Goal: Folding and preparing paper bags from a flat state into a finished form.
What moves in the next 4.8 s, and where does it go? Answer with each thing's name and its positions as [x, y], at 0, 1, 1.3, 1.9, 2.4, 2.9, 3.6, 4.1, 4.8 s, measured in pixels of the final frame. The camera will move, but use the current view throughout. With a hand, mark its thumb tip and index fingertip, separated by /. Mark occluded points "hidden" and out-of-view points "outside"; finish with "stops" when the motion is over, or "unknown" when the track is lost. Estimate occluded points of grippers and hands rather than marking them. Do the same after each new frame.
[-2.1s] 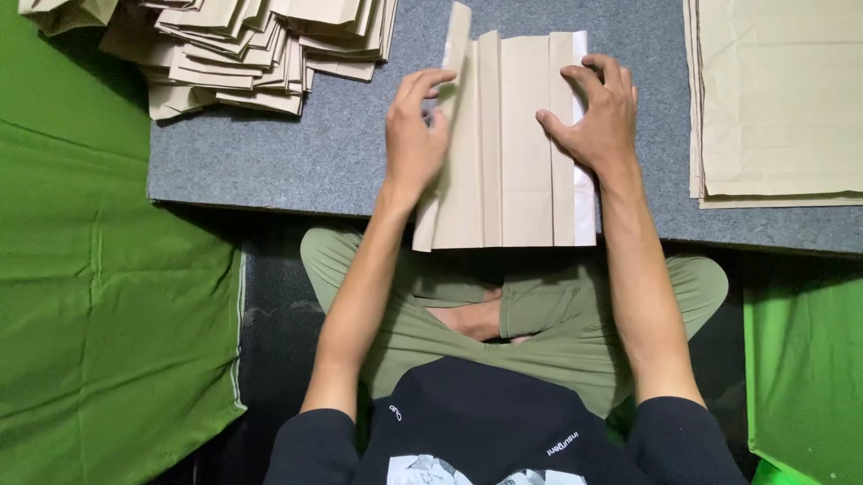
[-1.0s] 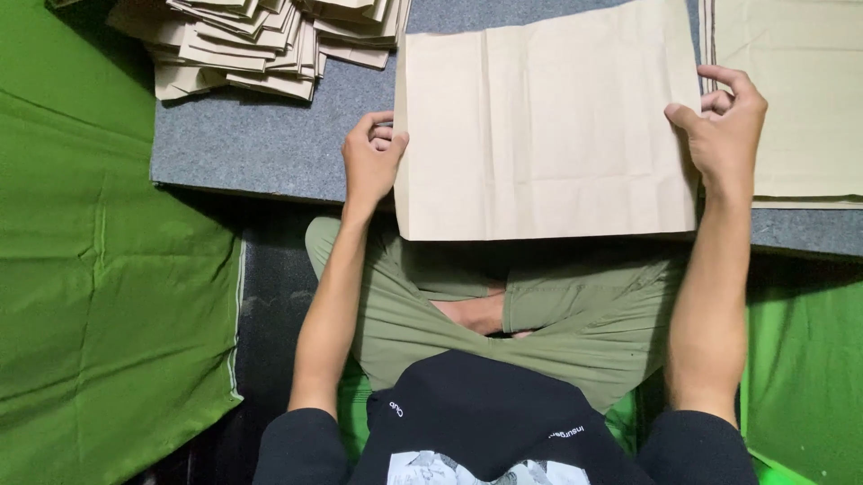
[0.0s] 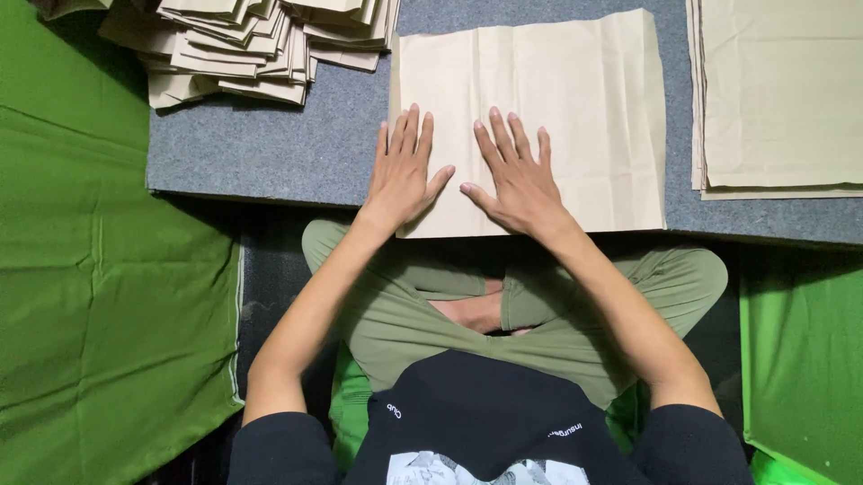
left hand: [453, 168]/[430, 119] [445, 163]/[406, 106] stops
right hand: [460, 187]/[478, 127] [585, 99]/[628, 52] stops

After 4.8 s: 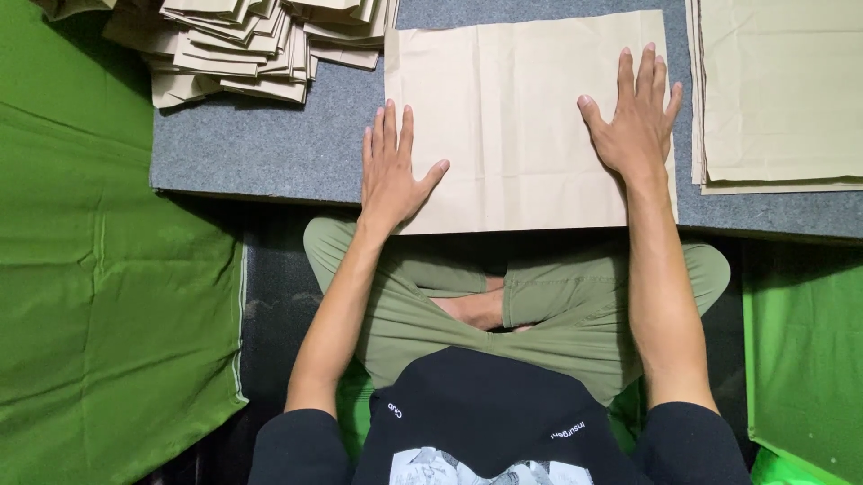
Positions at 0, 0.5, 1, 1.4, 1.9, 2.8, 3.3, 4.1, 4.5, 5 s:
brown paper sheet with a glossy side: [527, 124] [527, 124] [527, 124] [527, 124] [527, 124] [527, 124] [533, 121] [553, 118] [594, 115] [591, 120]
left hand: [445, 164]/[404, 109] [444, 164]/[404, 109] [445, 164]/[404, 108] [444, 163]/[404, 108] [445, 163]/[404, 108] [413, 149]/[376, 125] [401, 124]/[397, 124] [483, 76]/[481, 76] [615, 64]/[609, 70] [580, 128]/[615, 84]
right hand: [585, 99]/[629, 53] [585, 100]/[629, 54] [585, 100]/[630, 53] [585, 99]/[629, 53] [586, 99]/[630, 53] [585, 100]/[629, 52] [587, 99]/[633, 52] [586, 99]/[633, 51] [612, 83]/[645, 52] [600, 99]/[611, 89]

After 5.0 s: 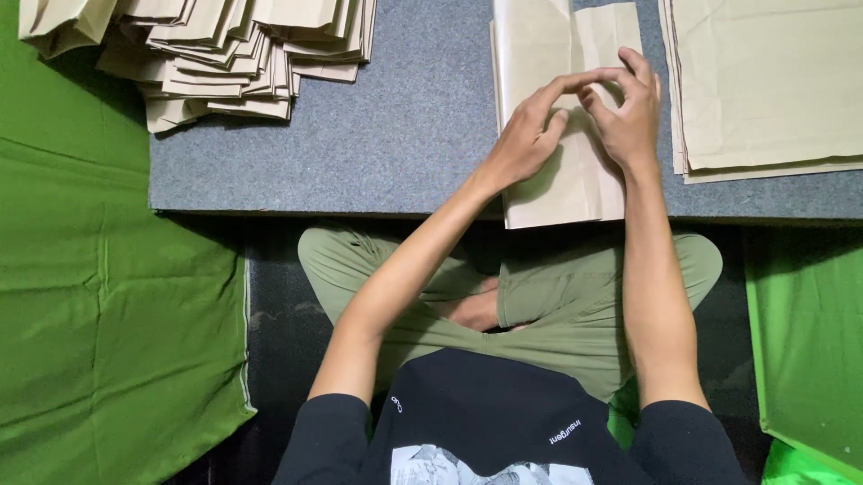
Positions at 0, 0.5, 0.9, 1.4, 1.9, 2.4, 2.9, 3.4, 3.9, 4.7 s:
left hand: [559, 123]/[589, 77] [512, 114]/[518, 72] [534, 144]/[527, 95] [536, 147]/[528, 94] [529, 169]/[522, 109] [516, 253]/[523, 186] [504, 252]/[522, 209] [505, 255]/[524, 212] [507, 254]/[523, 209] [506, 247]/[519, 205]
right hand: [579, 93]/[590, 82] [586, 104]/[611, 50] [566, 98]/[592, 46] [541, 106]/[550, 65] [538, 97]/[552, 50] [538, 97]/[553, 49] [538, 96]/[554, 47] [490, 119]/[499, 70] [491, 55]/[505, 10] [606, 89]/[644, 53]

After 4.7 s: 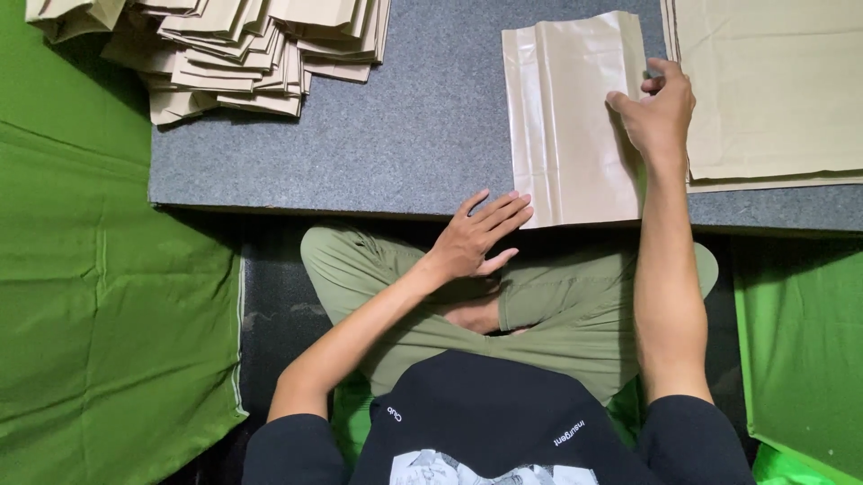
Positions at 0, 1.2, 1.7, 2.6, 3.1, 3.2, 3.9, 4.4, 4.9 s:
brown paper sheet with a glossy side: [580, 121] [578, 120] [576, 121] [568, 119] [567, 121] stops
left hand: [513, 249]/[529, 207] [512, 248]/[529, 207] [512, 248]/[529, 207] [512, 249]/[529, 210] [511, 249]/[528, 209] [512, 249]/[529, 209] [571, 293]/[574, 236] [597, 273]/[590, 227] [596, 265]/[594, 226]
right hand: [613, 97]/[651, 63] [610, 134]/[653, 91] [611, 132]/[661, 85] [625, 116]/[620, 104] [627, 121]/[627, 81] [605, 127]/[599, 89] [607, 140]/[607, 103] [614, 143]/[609, 110] [624, 146]/[613, 114]

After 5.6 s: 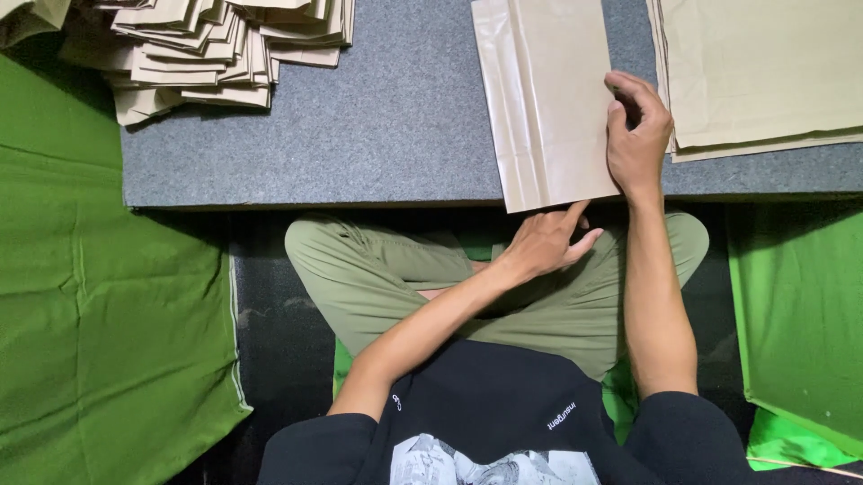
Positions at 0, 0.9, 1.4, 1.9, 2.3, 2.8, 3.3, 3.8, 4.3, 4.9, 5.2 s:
brown paper sheet with a glossy side: [550, 100] [561, 97] [559, 92] [559, 89] [553, 85] [554, 85] [553, 82] [553, 87] stops
left hand: [594, 232]/[586, 189] [589, 223]/[588, 199] [551, 163]/[525, 106] [552, 167]/[516, 106] [549, 163]/[512, 103] [550, 164]/[511, 104] [549, 164]/[510, 104] [549, 165]/[512, 105] [536, 149]/[512, 98] [529, 46]/[491, 4] [532, 36]/outside
right hand: [618, 112]/[607, 80] [571, 129]/[604, 76] [571, 131]/[601, 76] [555, 121]/[598, 66] [547, 54]/[591, 4] [530, 49]/outside outside outside [541, 25]/outside stops

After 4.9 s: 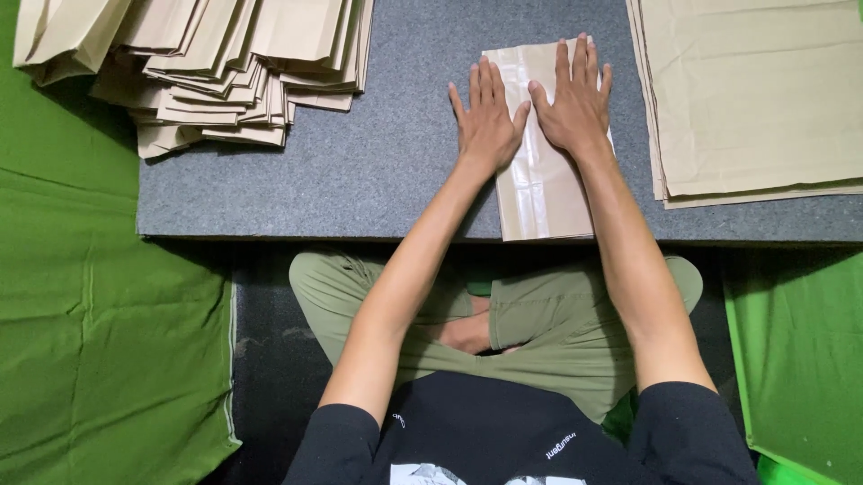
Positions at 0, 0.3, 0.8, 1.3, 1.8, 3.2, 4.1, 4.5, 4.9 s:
left hand: [525, 102]/[490, 65] [527, 93]/[491, 50] [533, 106]/[513, 60] [531, 110]/[511, 63] [532, 110]/[512, 65] [529, 111]/[508, 65] [488, 94]/[476, 70] [489, 95]/[473, 58] [492, 88]/[490, 69]
right hand: [534, 84]/[565, 44] [534, 83]/[566, 43] [541, 96]/[567, 55] [551, 173]/[589, 124] [565, 229]/[601, 176] [599, 216]/[615, 216] [595, 84]/[612, 62] [579, 81]/[580, 64] [583, 78]/[582, 59]

